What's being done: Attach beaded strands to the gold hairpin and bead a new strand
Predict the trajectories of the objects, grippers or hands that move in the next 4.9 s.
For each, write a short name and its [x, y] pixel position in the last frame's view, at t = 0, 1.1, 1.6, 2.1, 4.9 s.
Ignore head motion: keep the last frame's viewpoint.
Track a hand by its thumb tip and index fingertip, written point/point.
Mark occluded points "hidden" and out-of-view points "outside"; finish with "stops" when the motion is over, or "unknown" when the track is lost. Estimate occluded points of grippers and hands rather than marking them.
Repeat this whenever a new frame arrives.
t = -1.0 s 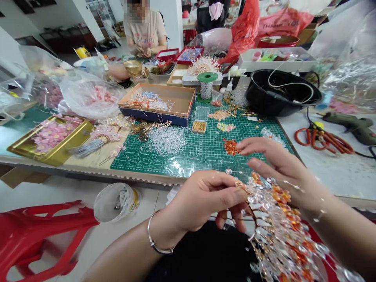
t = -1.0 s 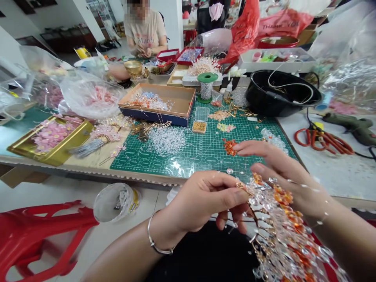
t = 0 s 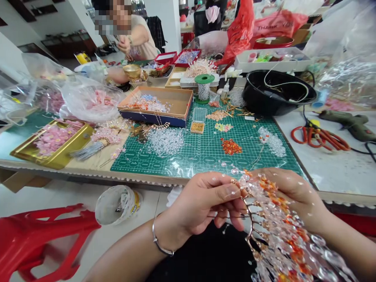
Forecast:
gold hairpin with orange and clear beads: [273, 223] [294, 69] [295, 69] [292, 74] [280, 87]
large red-handled scissors: [330, 139] outside [332, 86] [323, 93] hidden
left hand: [246, 189]/[240, 203] [285, 76]/[286, 79] [291, 70]/[286, 75] [289, 76]/[289, 77] [264, 85]/[272, 82]
right hand: [254, 185]/[240, 197] [354, 104]/[341, 92] [303, 93]/[305, 94] [299, 95]/[303, 97] unknown

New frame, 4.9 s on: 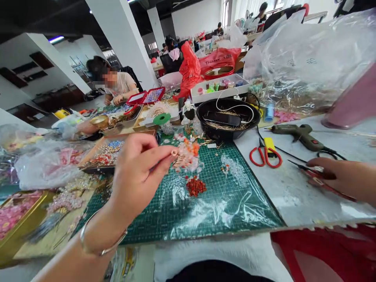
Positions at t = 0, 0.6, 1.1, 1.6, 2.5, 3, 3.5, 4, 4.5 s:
gold hairpin with orange and clear beads: [186, 154] [139, 279] outside outside [247, 252] [233, 175] [223, 145] [218, 137] [217, 137]
large red-handled scissors: hidden [323, 183] [321, 188] [320, 193] [320, 193] [313, 186] [308, 143] [263, 113] [270, 114]
left hand: [170, 155]/[176, 151] [108, 269]/[120, 268] [121, 279]/[130, 271] outside [242, 241]/[252, 243] [231, 164]/[236, 172] [223, 137]/[226, 143] [222, 128]/[222, 135] [219, 128]/[219, 135]

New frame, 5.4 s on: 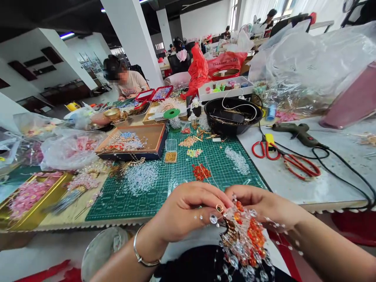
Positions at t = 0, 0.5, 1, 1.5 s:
gold hairpin with orange and clear beads: [242, 233] [217, 258] [211, 246] [217, 240]
small beaded wire strand: hidden [248, 204] [258, 242] [252, 228]
left hand: [231, 219]/[231, 224] [197, 254]/[211, 262] [196, 248]/[206, 246] [206, 242]/[216, 244]
right hand: [233, 215]/[222, 215] [237, 189]/[237, 196] [230, 225]/[241, 238] [229, 202]/[237, 224]

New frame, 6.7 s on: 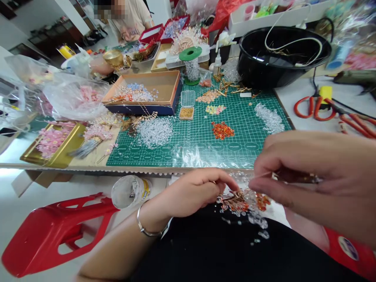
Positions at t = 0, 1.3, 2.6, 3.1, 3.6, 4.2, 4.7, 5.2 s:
gold hairpin with orange and clear beads: [246, 202] [227, 201] [203, 179] [207, 177] [207, 175] [208, 185] [206, 202] [205, 216]
small beaded wire strand: [303, 179] hidden hidden hidden hidden hidden [218, 195] [219, 205]
left hand: [221, 191]/[240, 194] [227, 188]/[233, 182] [191, 178]/[196, 178] [194, 179]/[200, 177] [194, 178]/[200, 175] [199, 183]/[204, 180] [202, 201]/[207, 182] [202, 206]/[202, 210]
right hand: [249, 173]/[265, 183] [229, 182]/[236, 192] unknown

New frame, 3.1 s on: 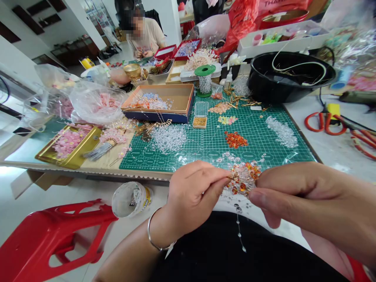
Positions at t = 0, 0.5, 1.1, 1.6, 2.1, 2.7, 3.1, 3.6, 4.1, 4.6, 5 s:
gold hairpin with orange and clear beads: [243, 179] [242, 176] [242, 187] [236, 205] [235, 220] [232, 223] [243, 222] [241, 221] [234, 204] [233, 201] [230, 198]
small beaded wire strand: hidden hidden hidden [248, 199] [248, 209] [258, 214] [261, 209] [252, 204] hidden hidden hidden
left hand: [229, 180]/[235, 178] [228, 180]/[234, 176] [233, 185]/[235, 182] [233, 204]/[235, 185] [232, 209]/[231, 215] [228, 219]/[217, 215] [199, 199]/[199, 210] [234, 208]/[234, 215] [226, 188]/[223, 199] [225, 190]/[221, 202] [222, 187]/[222, 194]
right hand: [243, 188]/[278, 228] [243, 187]/[277, 222] [252, 193]/[243, 186] [243, 202]/[253, 210] [244, 210]/[251, 220] [252, 218]/[244, 221] [248, 211]/[252, 218] [238, 205]/[243, 210] [267, 210]/[261, 201] [251, 202]/[244, 197] [243, 202]/[242, 196]

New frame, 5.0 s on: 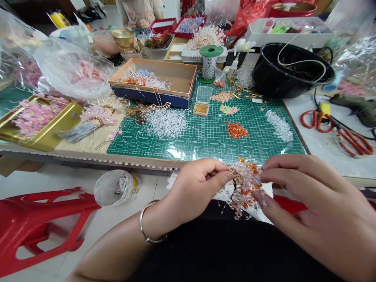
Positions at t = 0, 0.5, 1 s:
gold hairpin with orange and clear beads: [244, 185] [243, 182] [240, 173]
left hand: [236, 173]/[233, 181] [233, 171]/[228, 181] [231, 165]/[225, 175]
right hand: [259, 189]/[258, 183] [254, 180]/[261, 171] [247, 180]/[253, 178]

